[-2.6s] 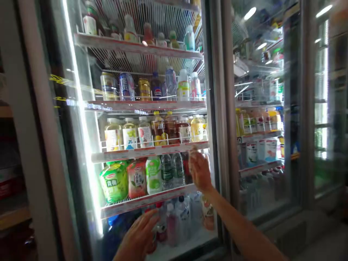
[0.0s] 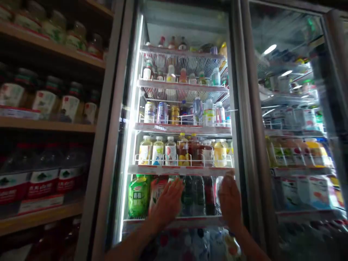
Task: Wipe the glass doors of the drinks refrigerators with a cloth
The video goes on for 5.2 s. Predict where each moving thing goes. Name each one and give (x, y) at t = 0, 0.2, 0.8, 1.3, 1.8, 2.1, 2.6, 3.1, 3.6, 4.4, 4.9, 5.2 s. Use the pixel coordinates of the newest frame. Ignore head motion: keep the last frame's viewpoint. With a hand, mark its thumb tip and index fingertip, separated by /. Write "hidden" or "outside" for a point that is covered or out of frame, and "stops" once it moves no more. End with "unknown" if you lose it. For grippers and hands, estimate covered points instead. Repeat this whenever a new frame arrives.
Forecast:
beige cleaning cloth: (229, 176) (195, 177) (223, 173) (214, 183) (211, 177) (209, 173) (222, 165) (212, 170) (193, 162) (110, 171) (118, 172) (173, 176)
left hand: (178, 199)/(185, 186) (183, 196)/(188, 182) (181, 204)/(186, 188) (183, 207)/(186, 188) (175, 201)/(181, 187) (182, 191)/(181, 176) (190, 191)/(191, 176) (216, 187)/(219, 176) (196, 179)/(199, 168) (138, 176)/(136, 165) (147, 181)/(144, 169) (173, 193)/(178, 183)
right hand: (212, 193)/(211, 181) (207, 190)/(204, 178) (216, 191)/(215, 179) (216, 197)/(213, 184) unknown

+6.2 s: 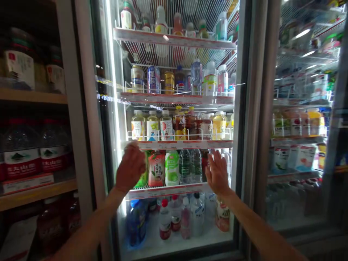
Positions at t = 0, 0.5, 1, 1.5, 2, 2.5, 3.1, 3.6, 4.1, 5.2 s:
beige cleaning cloth: (133, 147) (151, 133) (188, 139) (223, 158) (238, 175) (216, 172) (176, 152) (134, 153) (142, 176) (130, 111)
left hand: (148, 167)/(151, 157) (168, 156)/(170, 144) (190, 160)/(195, 151) (218, 167)/(225, 160) (235, 184)/(242, 178) (206, 187)/(216, 180) (177, 174)/(183, 165) (149, 171)/(151, 161) (140, 181)/(144, 172) (154, 132)/(152, 119)
right hand: (206, 167)/(207, 154) (208, 169)/(209, 156) (216, 172)/(216, 159) (240, 178)/(241, 164) (261, 183)/(264, 169) (236, 178)/(236, 164) (210, 177)/(209, 163) (195, 181)/(192, 168) (191, 179)/(188, 165) (201, 157)/(200, 143)

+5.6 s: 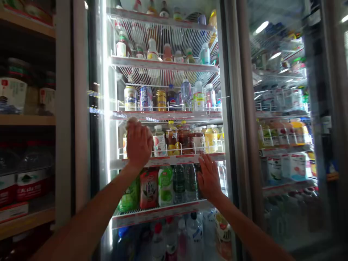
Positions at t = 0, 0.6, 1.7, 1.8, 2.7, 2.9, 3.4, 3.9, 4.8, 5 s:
beige cleaning cloth: (132, 123) (178, 143) (159, 138) (155, 134) (173, 132) (206, 130) (213, 143) (228, 151) (183, 139) (134, 185)
left hand: (155, 143)/(153, 129) (178, 157)/(182, 146) (152, 167)/(143, 149) (146, 167)/(137, 150) stops
right hand: (200, 172)/(198, 158) (205, 171)/(204, 157) (151, 158)/(151, 144) (154, 153)/(154, 140) (180, 147)/(177, 134) (202, 145)/(201, 133) (204, 159)/(204, 146) (213, 164)/(217, 152) (175, 162)/(174, 148) (147, 189)/(134, 180)

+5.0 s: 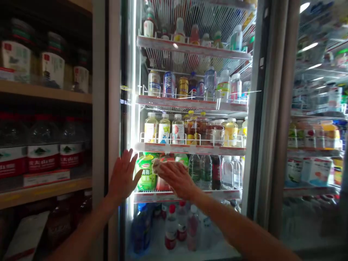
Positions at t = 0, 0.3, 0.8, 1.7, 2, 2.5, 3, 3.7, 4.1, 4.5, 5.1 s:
beige cleaning cloth: (158, 166) (141, 138) (129, 193) (196, 201) (211, 174) (245, 195) (211, 204) (156, 198) (131, 193) (124, 194) (166, 172)
left hand: (142, 168)/(138, 153) (124, 173)/(117, 157) (122, 183)/(116, 167) (177, 198)/(180, 182) (194, 197)/(199, 182) (208, 204)/(214, 190) (191, 212)/(195, 197) (138, 212)/(136, 196) (120, 213)/(115, 194) (119, 199)/(111, 182) (141, 177)/(133, 161)
right hand: (169, 171)/(159, 162) (153, 158)/(143, 146) (147, 197)/(133, 190) (207, 206)/(196, 197) (216, 195)/(210, 182) (241, 198)/(244, 187) (218, 211)/(208, 200) (169, 216)/(159, 203) (144, 211)/(135, 201) (138, 209)/(127, 199) (176, 188)/(166, 176)

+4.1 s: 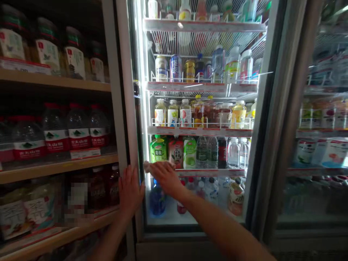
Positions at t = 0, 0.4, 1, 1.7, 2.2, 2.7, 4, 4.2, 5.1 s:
beige cleaning cloth: (148, 167) (143, 167) (176, 150) (189, 137) (242, 117) (263, 105) (249, 91) (197, 104) (166, 114)
left hand: (141, 181)/(135, 167) (139, 170)/(132, 157) (155, 154)/(148, 141) (168, 135)/(160, 122) (182, 125)/(174, 113) (183, 122)/(175, 109) (174, 114)/(166, 101) (172, 114)/(165, 101) (156, 117)/(148, 104)
right hand: (160, 181)/(151, 172) (155, 178)/(145, 171) (185, 163)/(176, 154) (200, 148)/(193, 137) (232, 130)/(234, 119) (243, 117)/(249, 105) (231, 106)/(234, 95) (205, 116)/(201, 105) (178, 124)/(170, 113)

